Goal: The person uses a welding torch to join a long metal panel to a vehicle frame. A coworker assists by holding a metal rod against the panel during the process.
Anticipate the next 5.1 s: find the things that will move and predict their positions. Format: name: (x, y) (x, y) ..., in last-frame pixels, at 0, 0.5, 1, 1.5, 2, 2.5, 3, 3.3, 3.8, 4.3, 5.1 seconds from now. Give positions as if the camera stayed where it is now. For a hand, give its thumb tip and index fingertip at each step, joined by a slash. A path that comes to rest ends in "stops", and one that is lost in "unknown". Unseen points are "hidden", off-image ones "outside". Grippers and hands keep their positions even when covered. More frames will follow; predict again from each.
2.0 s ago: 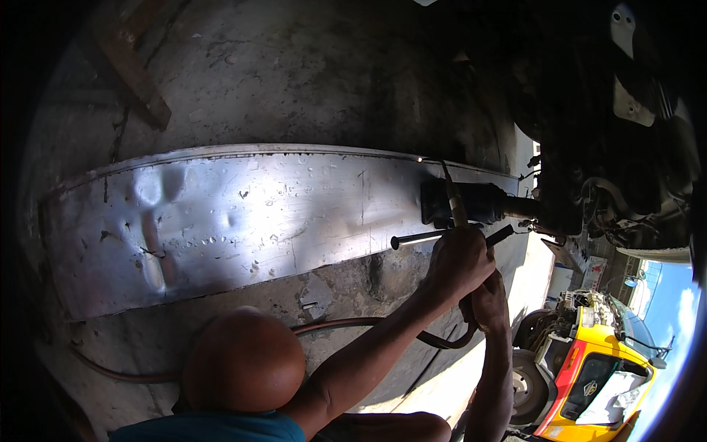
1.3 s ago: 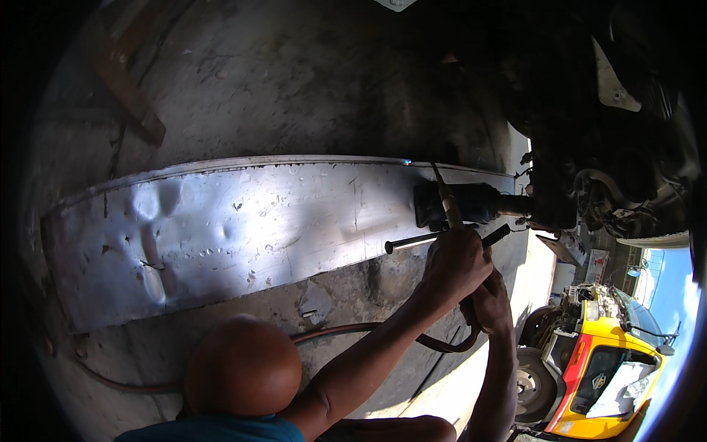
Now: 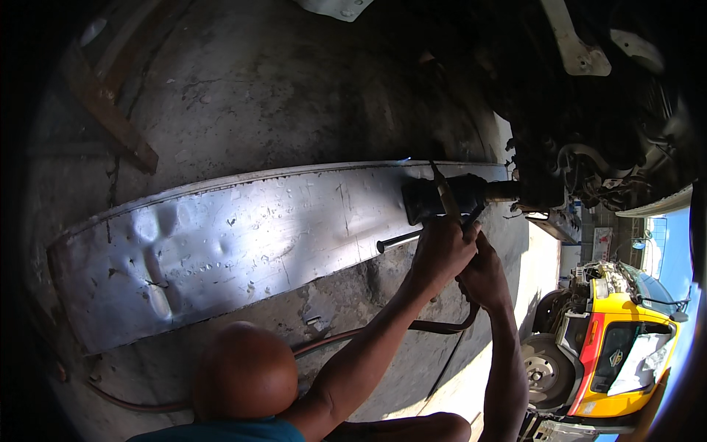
black lighter: (473, 218) (466, 222) (441, 216) (424, 227) (423, 234) (423, 238) (424, 244) (424, 241) (424, 240) (419, 236) (417, 231)
left hand: (480, 225)/(459, 242) (475, 224)/(454, 241) (456, 218)/(443, 239) (444, 228)/(452, 234) (444, 233)/(455, 237) (447, 237)/(458, 238) (450, 243)/(461, 241) (451, 239)/(460, 241) (449, 238)/(458, 238) (445, 233)/(453, 237) (437, 226)/(446, 228)
right hand: (457, 256)/(463, 235) (456, 247)/(463, 230) (455, 236)/(461, 232) (452, 230)/(456, 222) (455, 229)/(457, 230) (458, 230)/(461, 233) (457, 232)/(463, 233) (455, 230)/(459, 228) (453, 227)/(460, 219) (450, 222)/(462, 179) (439, 210)/(448, 188)

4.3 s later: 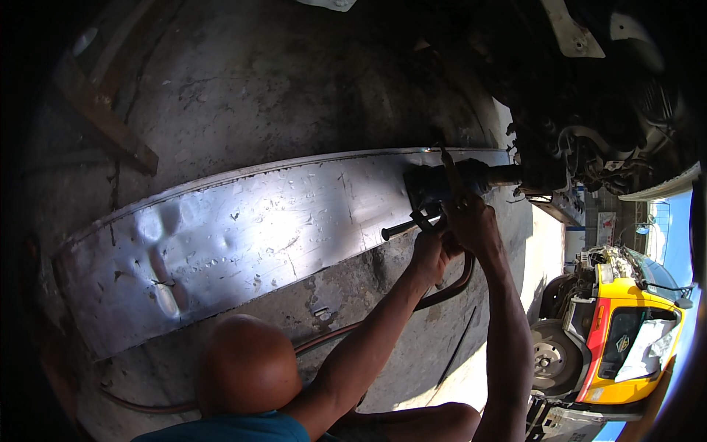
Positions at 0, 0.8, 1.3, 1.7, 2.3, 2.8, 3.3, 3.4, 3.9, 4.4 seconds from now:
left hand: (448, 218)/(456, 222) (440, 212)/(448, 214) (439, 210)/(447, 212) (443, 214)/(451, 216) (440, 213)/(454, 218) (445, 218)/(455, 220) (446, 219)/(456, 222) (446, 219)/(456, 222) (446, 218)/(459, 225) (445, 219)/(459, 229)
right hand: (452, 207)/(463, 163) (441, 196)/(449, 174) (439, 194)/(447, 169) (444, 199)/(455, 167) (443, 199)/(454, 188) (445, 202)/(456, 193) (446, 205)/(457, 198) (446, 206)/(457, 198) (449, 208)/(458, 203) (451, 210)/(459, 205)

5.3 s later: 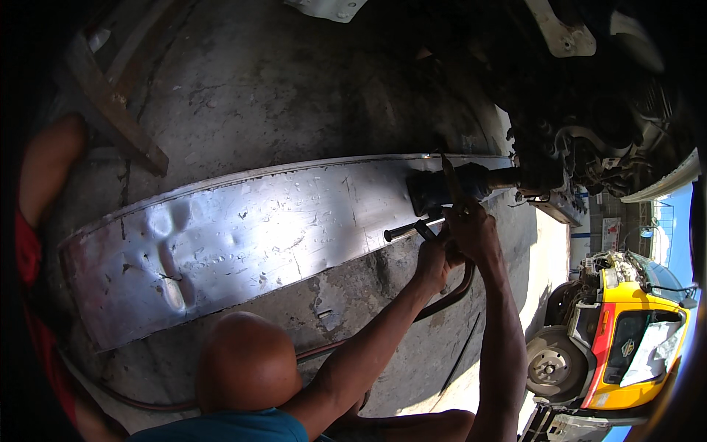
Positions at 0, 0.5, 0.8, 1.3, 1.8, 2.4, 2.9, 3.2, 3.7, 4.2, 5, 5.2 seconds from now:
brass welding torch with hose: (456, 193) (455, 192) (454, 189) (451, 187) (450, 183) (449, 180) (448, 176) (449, 176) (450, 178) (450, 181) (453, 188) (452, 192)
left hand: (446, 223)/(461, 232) (454, 235)/(463, 237) (451, 232)/(463, 238) (449, 232)/(460, 235) (449, 229)/(460, 232) (449, 221)/(451, 233) (447, 218)/(455, 231) (447, 218)/(455, 232) (451, 219)/(458, 238) (453, 222)/(463, 238) (454, 232)/(465, 243) (451, 236)/(462, 244)
right hand: (449, 211)/(459, 204) (445, 207)/(456, 196) (449, 206)/(458, 164) (441, 202)/(451, 162) (442, 198)/(449, 157) (433, 194)/(447, 153) (439, 192)/(447, 155) (440, 192)/(447, 155) (444, 195)/(449, 157) (443, 199)/(451, 161) (445, 205)/(452, 180) (445, 209)/(454, 195)

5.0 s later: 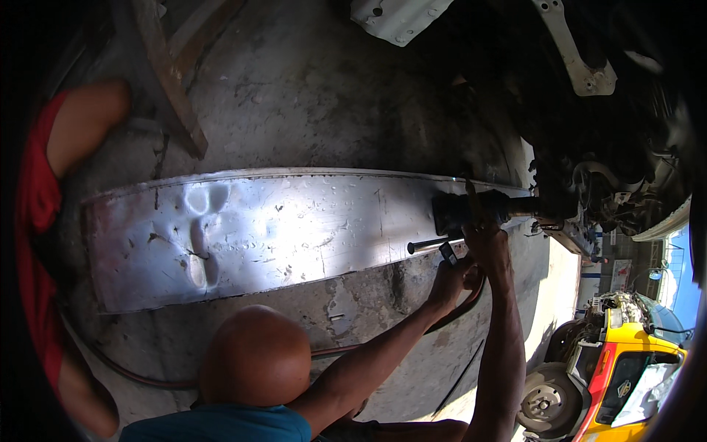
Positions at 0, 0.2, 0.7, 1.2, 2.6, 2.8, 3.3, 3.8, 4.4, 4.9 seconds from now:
brass welding torch with hose: (476, 211) (475, 215) (472, 218) (475, 225) (477, 238) (473, 233) (480, 220) (489, 194) (486, 187) (486, 187)
black lighter: (449, 254) (447, 256) (417, 241) (548, 398) outside (502, 430) (511, 410) (524, 408) stops
left hand: (473, 253)/(481, 264) (470, 256)/(478, 266) (439, 232)/(441, 245) (537, 392)/(541, 384) outside outside/(475, 437) (518, 394)/(503, 382) (535, 392)/(514, 375) (534, 390)/(513, 370) (532, 387)/(511, 372)
right hand: (467, 226)/(476, 204) (467, 230)/(476, 218) (463, 231)/(470, 221) (459, 237)/(469, 230) (467, 255)/(475, 241) (465, 252)/(471, 238) (477, 237)/(480, 231) (488, 203)/(491, 203) (491, 199)/(491, 197) (495, 199)/(495, 193)

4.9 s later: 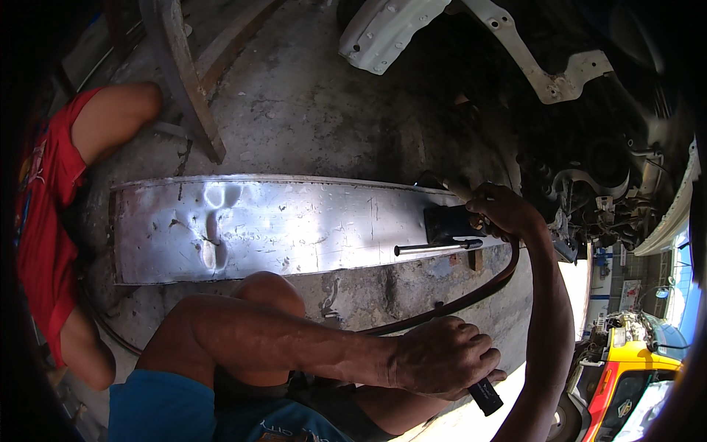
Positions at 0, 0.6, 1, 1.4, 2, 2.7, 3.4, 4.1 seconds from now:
brass welding torch with hose: (465, 196) (468, 198) (473, 203) (471, 210) (476, 215) (475, 212) (474, 215) (471, 217)
left hand: (496, 380)/(474, 362) (480, 374)/(473, 357) (480, 375)/(472, 359) (490, 380)/(469, 364) unknown
right hand: (472, 206)/(475, 202) (476, 208)/(478, 206) (480, 215)/(484, 213) (478, 222)/(481, 223) (481, 227)/(485, 230) (478, 223)/(481, 224) (477, 226)/(481, 225) (477, 231)/(481, 231)

